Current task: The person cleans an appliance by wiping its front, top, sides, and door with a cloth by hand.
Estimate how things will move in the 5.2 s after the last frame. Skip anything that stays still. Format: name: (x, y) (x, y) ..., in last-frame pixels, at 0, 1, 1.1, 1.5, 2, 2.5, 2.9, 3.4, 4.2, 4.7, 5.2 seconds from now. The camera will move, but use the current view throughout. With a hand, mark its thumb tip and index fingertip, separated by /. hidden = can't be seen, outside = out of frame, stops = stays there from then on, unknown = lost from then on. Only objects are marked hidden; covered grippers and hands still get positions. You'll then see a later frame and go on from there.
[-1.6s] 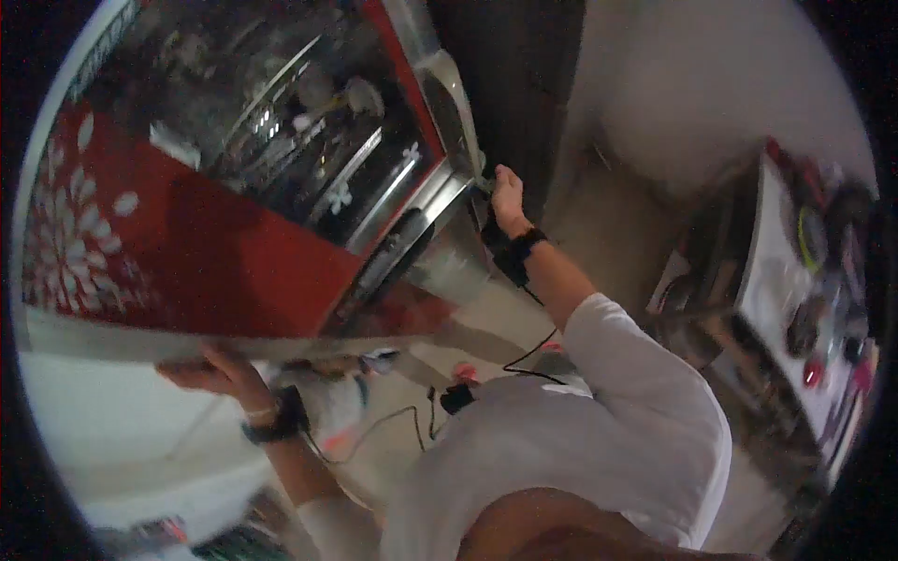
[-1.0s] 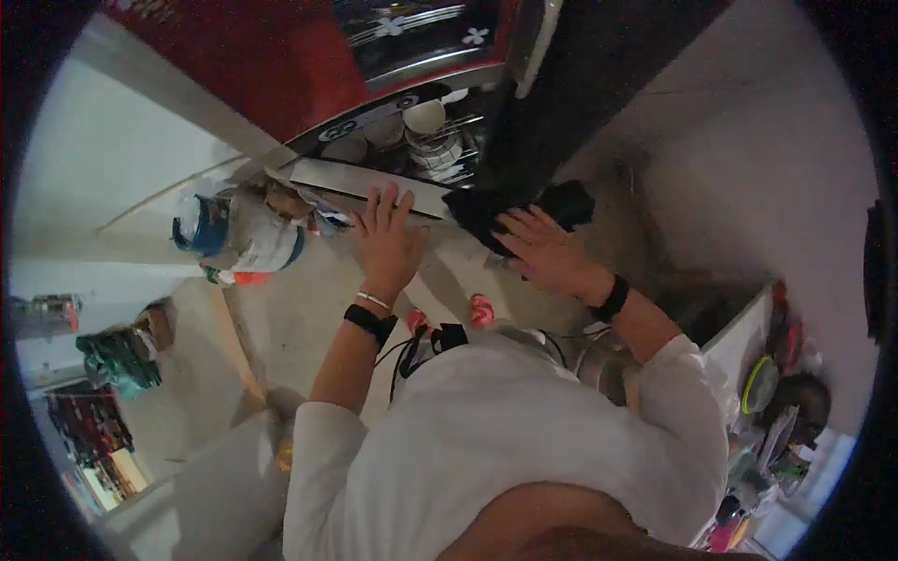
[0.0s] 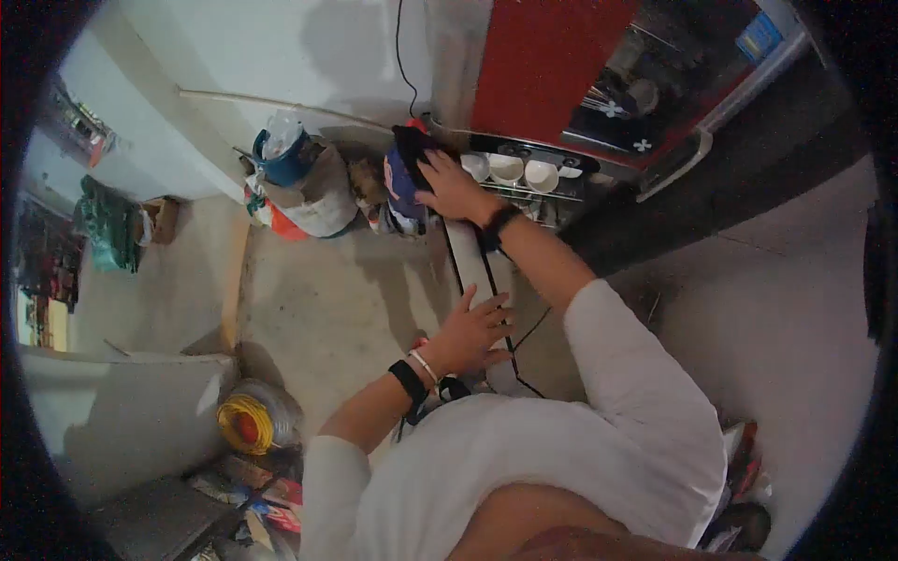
black cloth: (417, 154) (437, 209) (428, 188) (451, 217) (411, 49) (413, 117) (434, 127) (455, 135) (446, 131) outside outside
red lower cabinet door with glass window: (467, 273) (469, 278) (467, 274) (482, 299) (470, 273) (470, 259) (478, 254) (489, 243) (506, 229) (524, 213) (532, 206)
left hand: (509, 356)/(512, 329) (502, 358)/(508, 335) (504, 359)/(510, 335) (463, 267)/(438, 228) (423, 50)/(382, 13) (433, 127)/(425, 104) (439, 127)/(427, 98) (442, 141)/(437, 112) (441, 122)/(438, 104) outside outside
right hand: (418, 197)/(421, 160) (439, 255)/(434, 215) (429, 228)/(427, 190) (441, 214)/(435, 195) (507, 306)/(508, 270) (514, 334)/(527, 290) (539, 317)/(544, 277) (566, 304)/(564, 262) (579, 278)/(579, 252) (589, 231)/(591, 213) (580, 224)/(598, 191)

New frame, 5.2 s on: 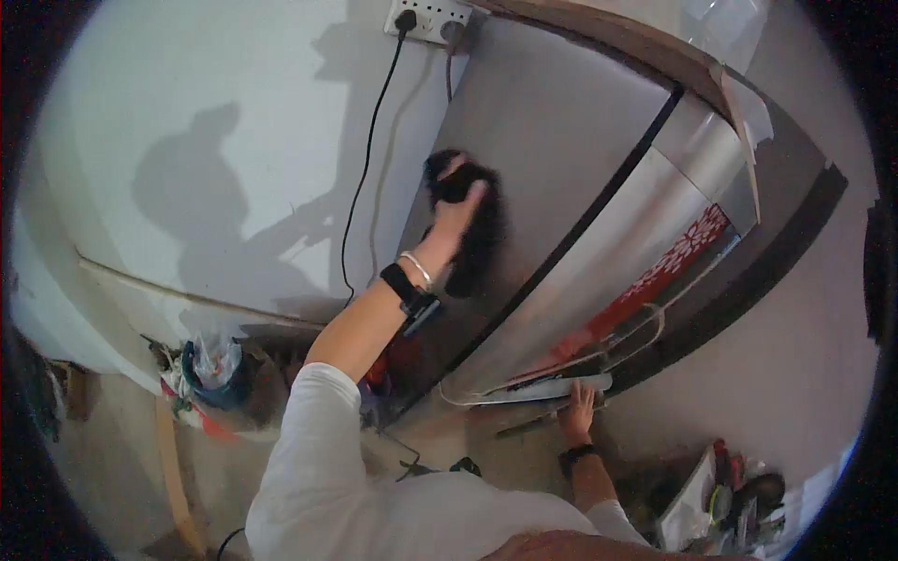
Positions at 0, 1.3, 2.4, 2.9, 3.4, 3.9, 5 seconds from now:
black cloth: (474, 224) (553, 114) (418, 276) (417, 253) (429, 273) (410, 394) (481, 351)
red lower cabinet door with glass window: (512, 403) (504, 403) (469, 415) stops
left hand: (484, 193)/(474, 185) (586, 87)/(561, 49) (429, 258)/(425, 226) (421, 251)/(417, 223) (422, 264)/(418, 247) (411, 346)/(401, 322) (492, 428)/(515, 376)
right hand: (563, 408)/(574, 379) (557, 376)/(575, 364) (569, 403)/(592, 377) (486, 415)/(558, 360) (488, 414)/(559, 359) (490, 410)/(562, 361) (487, 401)/(555, 350)

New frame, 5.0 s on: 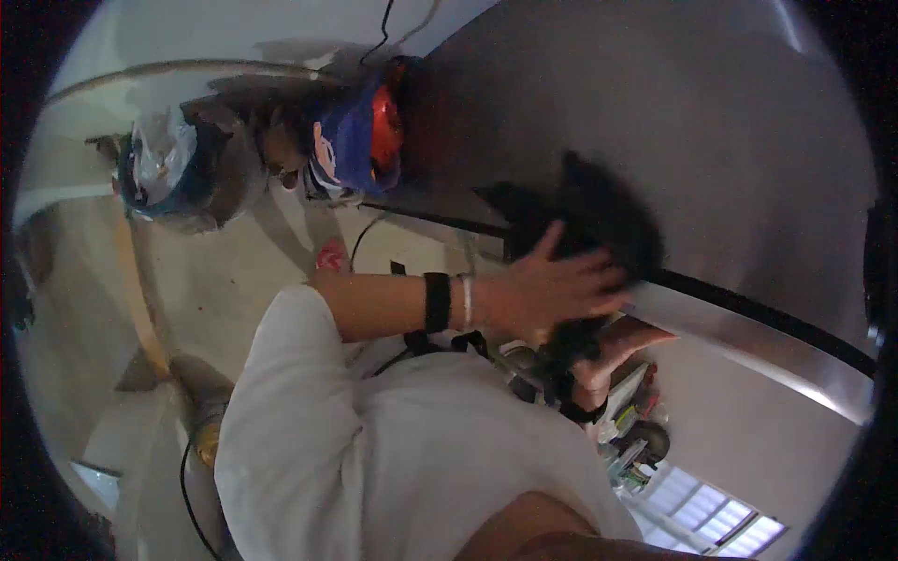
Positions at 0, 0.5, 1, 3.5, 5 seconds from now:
black cloth: (582, 231) (466, 262) (417, 238) (461, 249) (492, 245)
left hand: (551, 340)/(616, 303) (493, 267)/(472, 224) (431, 239)/(423, 210) (460, 241)/(483, 233) (502, 298)/(520, 280)
right hand: (569, 317)/(681, 319) (577, 333)/(671, 316) (559, 268)/(610, 277) (555, 282)/(602, 297) (480, 241)/(488, 229)

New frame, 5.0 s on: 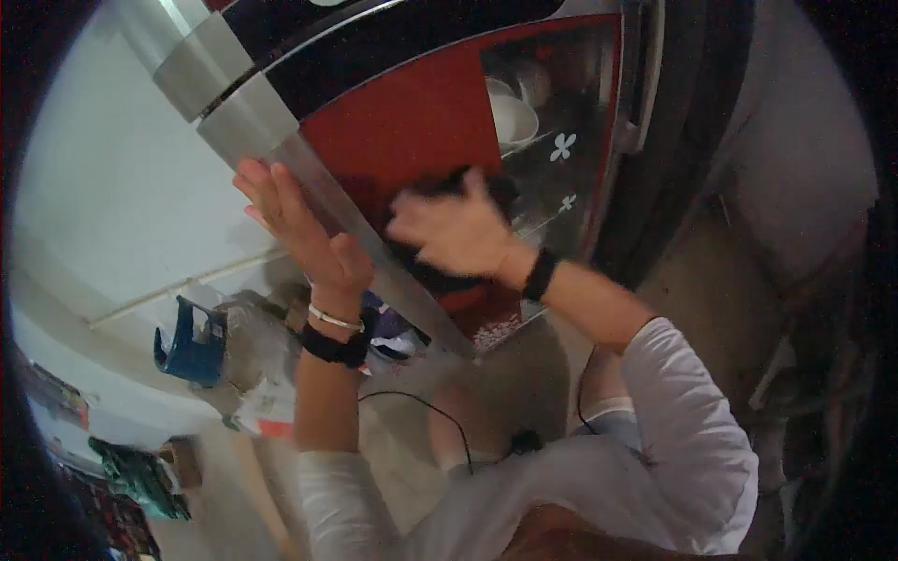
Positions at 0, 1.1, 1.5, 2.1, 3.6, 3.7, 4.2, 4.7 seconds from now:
black cloth: (456, 231) (539, 93) (356, 179) (402, 161) (585, 120) (611, 117) (607, 117) (562, 63)
left hand: (346, 236)/(272, 163) (364, 189)/(276, 162) (365, 191)/(275, 169) (340, 176)/(282, 157) (363, 191)/(316, 165) (363, 190)/(318, 164) stops
right hand: (431, 240)/(403, 210) (484, 27)/outside (314, 143)/(268, 84) (349, 149)/(329, 76) (588, 80)/(608, 31) (599, 58)/(626, 11) (599, 53)/outside (548, 56)/(586, 11)

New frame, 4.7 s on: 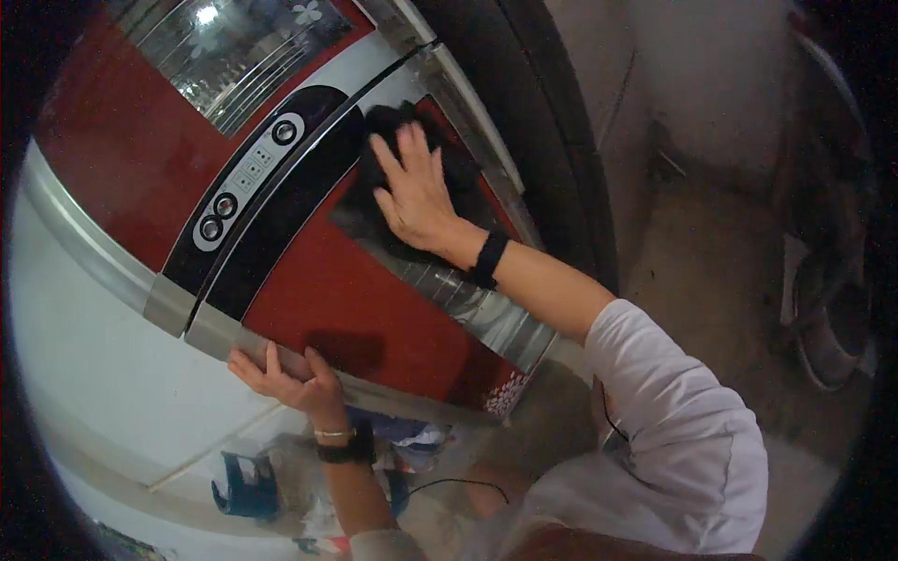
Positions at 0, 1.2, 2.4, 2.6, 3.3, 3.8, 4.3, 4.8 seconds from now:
black cloth: (393, 182) (396, 207) (447, 251) (446, 244) (442, 362) (423, 315) (513, 262) (523, 236)
left hand: (304, 346)/(269, 342) (306, 345)/(278, 339) (304, 348)/(279, 341) (306, 346)/(280, 340) (307, 349)/(279, 343) (305, 352)/(283, 341) stops
right hand: (382, 182)/(386, 128) (375, 201)/(396, 151) (434, 231)/(439, 189) (435, 244)/(439, 203) (441, 386)/(424, 369) (407, 335)/(397, 299) (503, 250)/(517, 227) (533, 214)/(523, 218)

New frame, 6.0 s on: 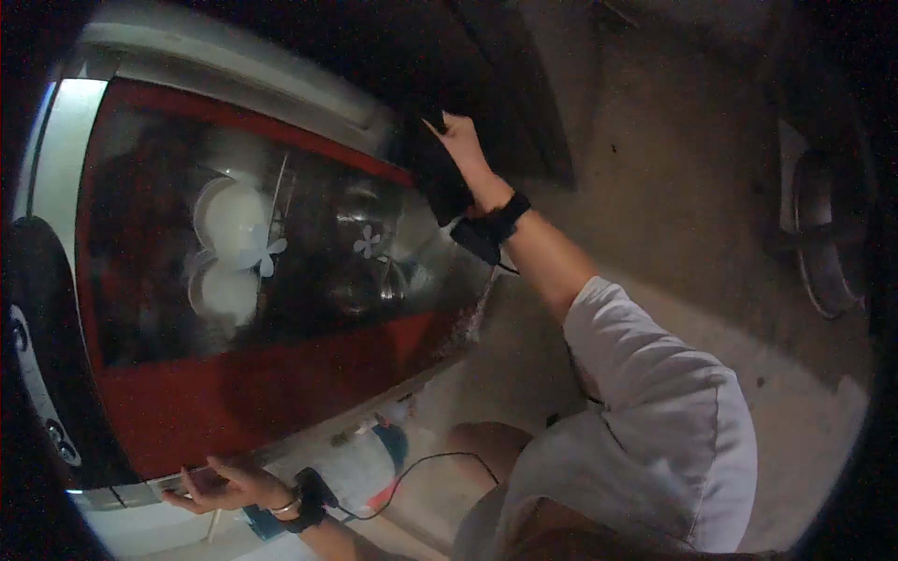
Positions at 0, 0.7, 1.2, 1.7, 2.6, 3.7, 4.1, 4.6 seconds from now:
black cloth: (435, 168) (429, 168) (427, 169) (460, 217) (487, 216) (469, 319) (482, 262) (455, 317)
left hand: (200, 458)/(180, 465) (203, 458)/(181, 465) (207, 454)/(186, 464) (206, 456)/(185, 468) (205, 457)/(184, 473) (184, 446)/(159, 463) (171, 425)/(148, 438) (167, 407)/(147, 412)
right hand: (417, 127)/(425, 123) (423, 133)/(420, 129) (427, 140)/(425, 132) (426, 214)/(448, 171) (498, 193)/(488, 193) (465, 283)/(453, 290) (471, 269)/(457, 275) (456, 290)/(443, 299)

